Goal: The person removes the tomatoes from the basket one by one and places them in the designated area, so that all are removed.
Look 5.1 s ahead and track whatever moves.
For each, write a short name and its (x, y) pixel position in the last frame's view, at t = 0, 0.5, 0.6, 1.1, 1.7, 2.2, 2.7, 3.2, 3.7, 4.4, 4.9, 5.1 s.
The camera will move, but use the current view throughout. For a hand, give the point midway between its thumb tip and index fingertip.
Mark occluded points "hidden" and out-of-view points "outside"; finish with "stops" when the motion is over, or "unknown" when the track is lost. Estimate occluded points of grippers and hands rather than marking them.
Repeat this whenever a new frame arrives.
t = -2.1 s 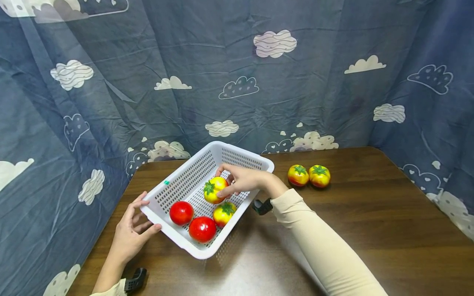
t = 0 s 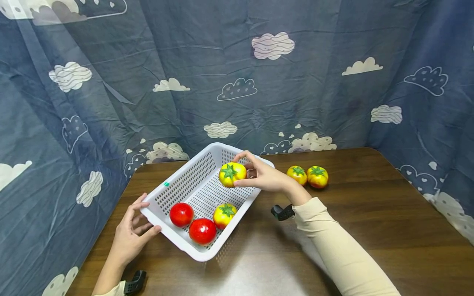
yellow and red tomato: (233, 174) (248, 168) (251, 167) (265, 165) (290, 166) (301, 163) (313, 163) (323, 165) (338, 167) (344, 176) (343, 179) (342, 179)
right hand: (241, 172) (257, 166) (260, 166) (273, 162) (297, 165) (308, 162) (321, 162) (331, 163) (343, 164) (352, 172) stops

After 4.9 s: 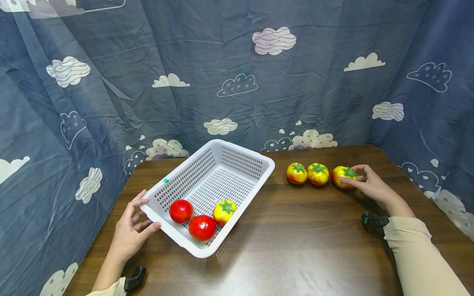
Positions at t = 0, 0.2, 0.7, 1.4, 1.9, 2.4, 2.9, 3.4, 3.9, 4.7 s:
right hand: (353, 173) (352, 173) (351, 172) (350, 171) (351, 171) (354, 172) (352, 173) (356, 169) (359, 154) (281, 140)

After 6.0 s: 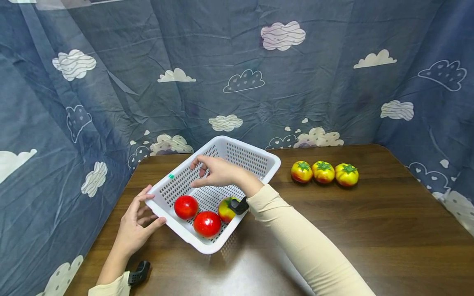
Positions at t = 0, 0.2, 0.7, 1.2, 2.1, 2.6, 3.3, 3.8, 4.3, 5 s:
yellow and red tomato: (186, 207) (186, 207) (186, 207) (182, 208) (184, 209) (190, 197) (202, 181) (212, 174) (222, 171) (235, 167)
right hand: (200, 178) (193, 187) (191, 202) (190, 207) (192, 208) (197, 196) (210, 179) (218, 170) (226, 170) (242, 165)

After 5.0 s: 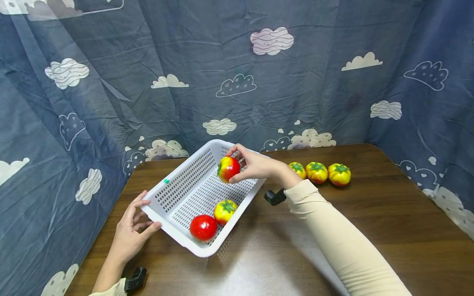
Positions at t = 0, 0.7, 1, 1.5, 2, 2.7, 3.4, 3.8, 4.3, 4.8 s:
yellow and red tomato: (229, 169) (237, 168) (242, 169) (251, 169) (260, 171) (272, 174) (286, 181) (291, 187) (296, 194) (300, 195)
right hand: (236, 168) (243, 166) (249, 167) (258, 167) (267, 169) (281, 173) (294, 181) (300, 187) (305, 194) (308, 194)

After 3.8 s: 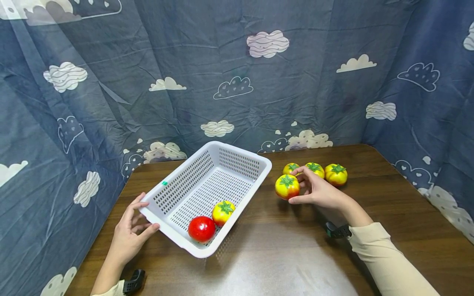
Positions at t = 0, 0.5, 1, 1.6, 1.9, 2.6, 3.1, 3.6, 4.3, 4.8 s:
yellow and red tomato: (287, 187) (293, 193) stops
right hand: (297, 187) (302, 194) (305, 194) (305, 193) (305, 192) (309, 191) (314, 174) (280, 163) (217, 193) (206, 214)

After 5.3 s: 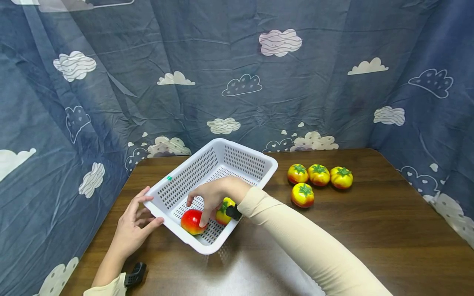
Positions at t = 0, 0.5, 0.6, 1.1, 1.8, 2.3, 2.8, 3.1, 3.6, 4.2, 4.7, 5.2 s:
yellow and red tomato: (194, 222) (185, 215) (184, 214) (185, 214) (191, 207) (197, 200) (206, 188) (215, 186) (226, 182) (236, 177) (242, 173) (246, 170)
right hand: (203, 216) (193, 215) (193, 215) (194, 214) (200, 207) (205, 200) (215, 188) (224, 187) (236, 181) (245, 176) (247, 170) (253, 168)

